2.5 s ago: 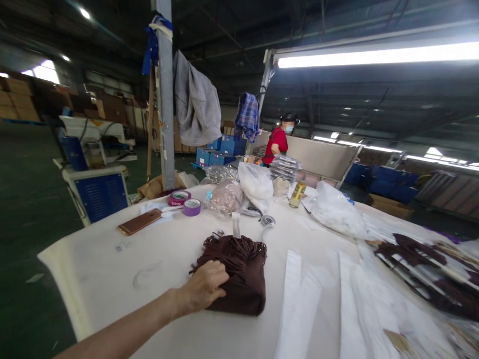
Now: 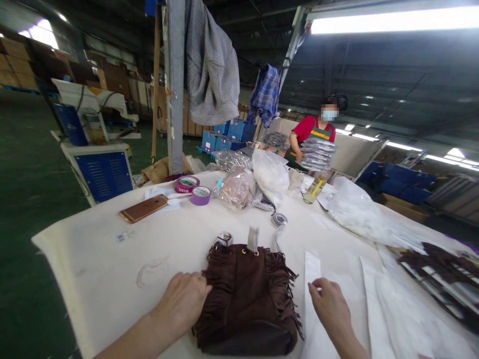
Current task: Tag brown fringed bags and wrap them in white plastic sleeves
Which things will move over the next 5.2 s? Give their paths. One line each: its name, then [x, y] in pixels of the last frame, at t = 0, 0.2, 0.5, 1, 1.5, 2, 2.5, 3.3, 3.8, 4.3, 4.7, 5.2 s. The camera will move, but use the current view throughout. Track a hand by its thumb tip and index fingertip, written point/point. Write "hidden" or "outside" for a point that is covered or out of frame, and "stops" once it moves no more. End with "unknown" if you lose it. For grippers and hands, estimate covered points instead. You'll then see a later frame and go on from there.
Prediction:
brown fringed bag with wrapped strap: [247, 299] [248, 294] [251, 296] [251, 302] [252, 294] [256, 293] [254, 287] [255, 285] [255, 282] [254, 285] [246, 288] [246, 293]
left hand: [213, 285]/[207, 294] [241, 335]/[247, 290] [228, 335]/[239, 294] [241, 324]/[240, 318] [248, 302]/[246, 294] [247, 268]/[246, 259] [224, 294]/[217, 266] [240, 299]/[230, 280] [246, 282]/[239, 270] [234, 297]/[233, 292] [228, 291]/[224, 275] [217, 279]/[216, 260]
right hand: [309, 279]/[306, 286] [275, 311]/[271, 289] [293, 333]/[290, 306] [276, 325]/[272, 318] [295, 341]/[298, 323] [282, 315]/[282, 312] [283, 309]/[282, 300] [285, 307]/[289, 299] [284, 304]/[289, 295] [280, 303]/[286, 295] [272, 310]/[277, 303] [272, 318]/[276, 309]

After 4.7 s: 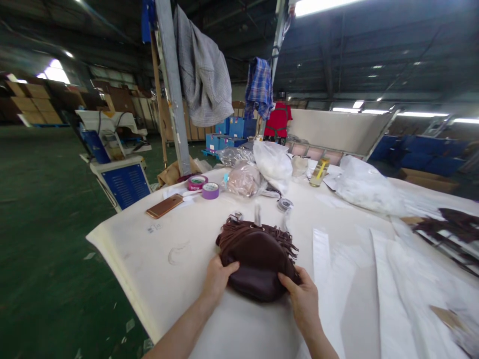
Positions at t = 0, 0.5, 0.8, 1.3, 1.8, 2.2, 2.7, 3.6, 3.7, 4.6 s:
left hand: [241, 261]/[236, 250] [231, 252]/[228, 238] [229, 251]/[230, 246] [226, 252]/[219, 249] [221, 255]/[221, 251] [223, 254]/[223, 250] [221, 257]/[211, 257] [222, 253]/[219, 254] [221, 255]/[219, 256] [234, 257]/[247, 229]
right hand: [280, 272]/[285, 268] [280, 277]/[284, 273] [285, 279]/[286, 275] [280, 271]/[288, 275] [281, 271]/[288, 266] [281, 272]/[286, 269] [281, 274]/[286, 275] [287, 274]/[291, 279] [285, 276]/[288, 278] [284, 277]/[284, 273]

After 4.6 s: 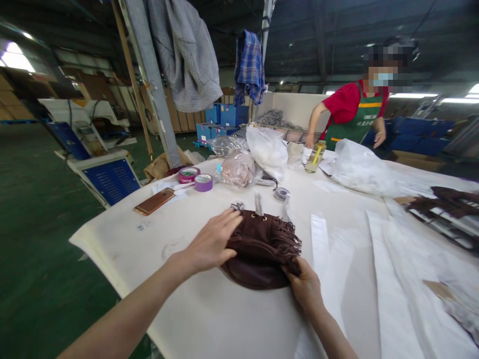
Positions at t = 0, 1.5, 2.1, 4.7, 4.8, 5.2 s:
brown fringed bag with wrapped strap: [260, 249] [255, 250] [262, 245] hidden [331, 304] [330, 305]
left hand: [232, 251]/[244, 221] [240, 284]/[255, 266] [241, 260]/[261, 253] unknown
right hand: [285, 266]/[284, 262] [259, 295]/[262, 263] [277, 268]/[271, 259] unknown

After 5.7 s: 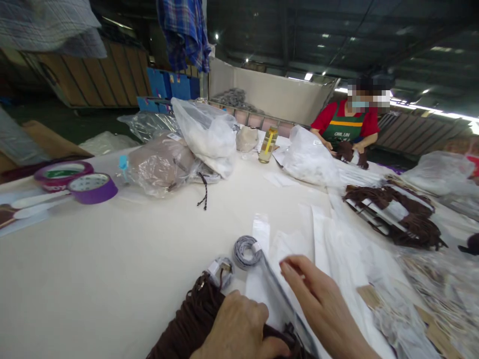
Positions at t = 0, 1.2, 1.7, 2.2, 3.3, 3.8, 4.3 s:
brown fringed bag with wrapped strap: [217, 331] hidden hidden [251, 334] outside outside [246, 349]

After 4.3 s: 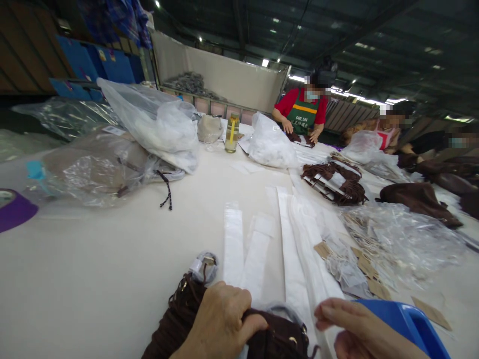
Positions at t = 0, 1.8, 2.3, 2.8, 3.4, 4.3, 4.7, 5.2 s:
brown fringed bag with wrapped strap: [225, 329] hidden [197, 303] [193, 305] [190, 308] outside outside outside
small piece of clear tape: hidden hidden hidden hidden [268, 220] [245, 228] outside outside
right hand: [312, 306]/[313, 321] [269, 230]/[266, 233] [267, 229]/[266, 230] [267, 230]/[266, 230] [267, 226]/[267, 228] [246, 220]/[248, 222] outside outside

